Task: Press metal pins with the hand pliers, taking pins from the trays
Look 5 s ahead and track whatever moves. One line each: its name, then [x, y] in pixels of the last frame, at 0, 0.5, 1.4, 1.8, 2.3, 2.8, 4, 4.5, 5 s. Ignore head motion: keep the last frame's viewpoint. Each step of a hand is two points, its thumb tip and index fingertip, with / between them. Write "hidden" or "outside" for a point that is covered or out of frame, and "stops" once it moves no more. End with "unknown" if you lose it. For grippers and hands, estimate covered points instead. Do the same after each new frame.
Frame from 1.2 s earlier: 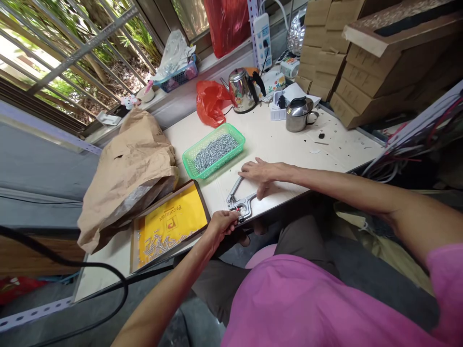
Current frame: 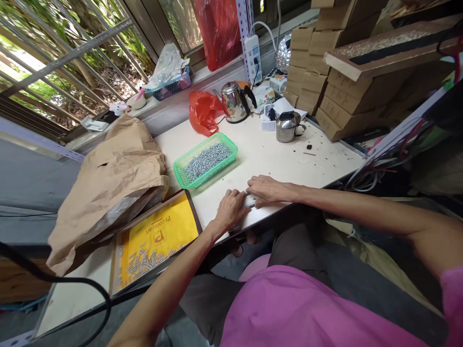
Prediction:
silver hand pliers: [246, 200] [244, 202] [233, 207] [233, 208] [231, 211] [229, 218] [232, 211] stops
left hand: [249, 208]/[247, 196] [247, 203]/[245, 197] [249, 213]/[254, 203] [255, 215]/[257, 208] [223, 254]/[227, 249] [142, 254]/[149, 256] [229, 221]/[226, 224] [233, 226]/[224, 226] [233, 225]/[224, 227]
right hand: [256, 206]/[253, 197] [252, 201]/[249, 194] [255, 203]/[242, 186] [239, 183]/[240, 183] [220, 234]/[225, 234] [198, 175]/[196, 171] [250, 210]/[247, 208] [251, 216]/[234, 192] [249, 214]/[235, 195]

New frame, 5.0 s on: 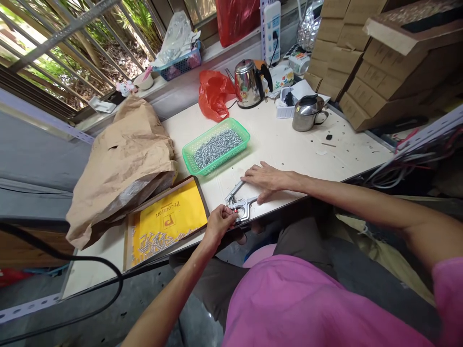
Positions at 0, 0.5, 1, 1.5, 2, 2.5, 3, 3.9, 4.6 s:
silver hand pliers: [241, 200] [241, 200] [242, 200] [250, 193] [253, 191] [239, 198] [233, 202] [238, 199] [240, 198]
left hand: [241, 213]/[232, 215] [241, 213]/[232, 215] [237, 210]/[231, 213] [255, 202]/[249, 182] [255, 193]/[255, 194] [269, 206]/[272, 198] [215, 231]/[221, 225] [169, 219]/[171, 220] [234, 205]/[230, 212]
right hand: [258, 203]/[244, 183] [257, 203]/[244, 183] [256, 200]/[250, 187] [264, 200]/[259, 185] [259, 190]/[261, 189] [253, 170]/[253, 170] [222, 217]/[224, 219] [252, 195]/[248, 195] [259, 200]/[255, 200]

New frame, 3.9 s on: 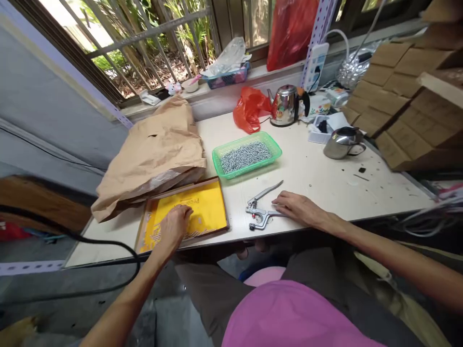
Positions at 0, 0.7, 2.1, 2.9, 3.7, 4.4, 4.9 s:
silver hand pliers: [263, 208] [272, 206] [273, 208] [284, 199] [268, 206] [262, 208] [262, 210]
left hand: [190, 212]/[191, 213] [259, 213]/[251, 220] [257, 219]/[253, 226] [278, 210]/[276, 201] [293, 224]/[294, 213] [277, 227]/[283, 219] [219, 208]/[223, 212]
right hand: [278, 207]/[272, 207] [284, 214]/[278, 213] [280, 214]/[276, 195] [284, 208]/[284, 201] [279, 184]/[279, 184] [232, 183]/[232, 187] [247, 174]/[239, 168]

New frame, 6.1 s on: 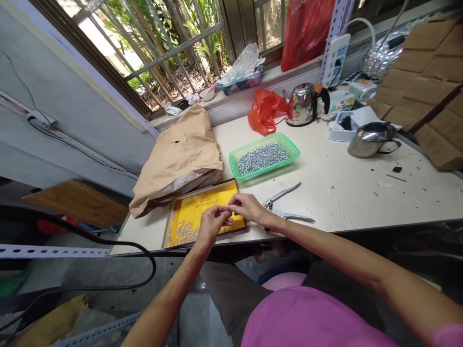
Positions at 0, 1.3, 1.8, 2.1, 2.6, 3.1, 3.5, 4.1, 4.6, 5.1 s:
silver hand pliers: [282, 208] [283, 207] [285, 206] [285, 207] [285, 208] [289, 206] [298, 201] [297, 200] [278, 205] [275, 209]
small metal pin: [228, 209] [269, 218] [270, 220] [271, 220] [271, 220] hidden hidden hidden hidden hidden
left hand: [235, 210]/[230, 212] [272, 216]/[269, 221] [276, 221]/[269, 224] [277, 223]/[269, 225] [277, 224]/[270, 226] [280, 216]/[276, 206] [297, 216]/[295, 197] [294, 208]/[291, 203] [311, 226]/[312, 213] [228, 208]/[230, 208]
right hand: [226, 207]/[229, 208] [300, 214]/[297, 218] [300, 215]/[299, 219] [297, 221]/[289, 191] [298, 219]/[293, 198] [297, 216]/[295, 202] [303, 215]/[301, 203] [298, 206]/[299, 200] [288, 186]/[286, 184] [256, 210]/[258, 211]

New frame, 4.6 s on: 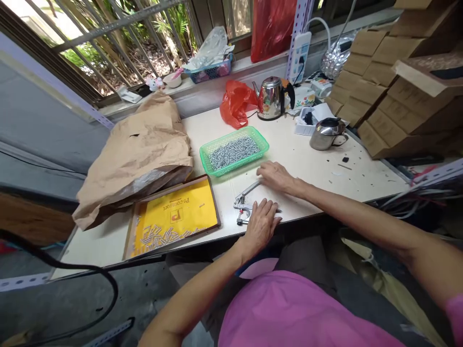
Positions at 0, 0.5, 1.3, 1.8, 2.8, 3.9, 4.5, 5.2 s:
silver hand pliers: [248, 201] [246, 206] [250, 202] [253, 201] [256, 202] [253, 201] [252, 208] [249, 214]
left hand: [279, 218]/[280, 205] [199, 209]/[201, 208] [245, 210]/[239, 217] [250, 214]/[243, 221] [257, 212]/[253, 199] [269, 212]/[271, 203] [281, 224]/[279, 215] [166, 236]/[170, 238]
right hand: [258, 181]/[257, 179] [228, 208]/[230, 208] [266, 208]/[266, 209] [267, 207]/[269, 208] [267, 208]/[264, 195] [270, 194]/[267, 188] [240, 221]/[244, 221] [220, 171]/[221, 168]

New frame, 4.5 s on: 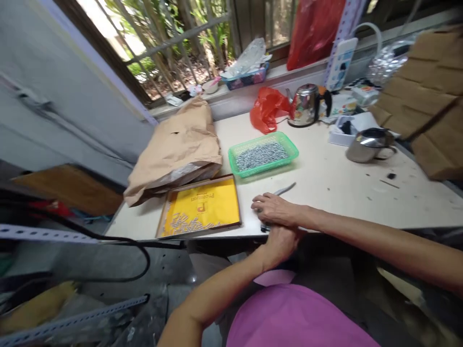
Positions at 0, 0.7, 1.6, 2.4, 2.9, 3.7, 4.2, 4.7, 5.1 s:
silver hand pliers: [275, 210] [272, 215] [274, 208] [276, 206] [275, 207] [281, 204] [287, 202] [280, 201] [274, 206]
left hand: [304, 231]/[301, 222] [191, 222]/[194, 225] [264, 215]/[260, 220] [271, 220]/[265, 223] [273, 222]/[265, 225] [280, 215]/[278, 202] [289, 211]/[288, 202] [290, 208]/[290, 200] [307, 226]/[308, 216]
right hand: [261, 220]/[265, 221] [248, 170]/[248, 167] [290, 214]/[290, 215] [291, 213]/[290, 214] [290, 214]/[288, 211] [291, 214]/[289, 200] [297, 213]/[294, 202] [295, 208]/[292, 198] [287, 186]/[285, 185]

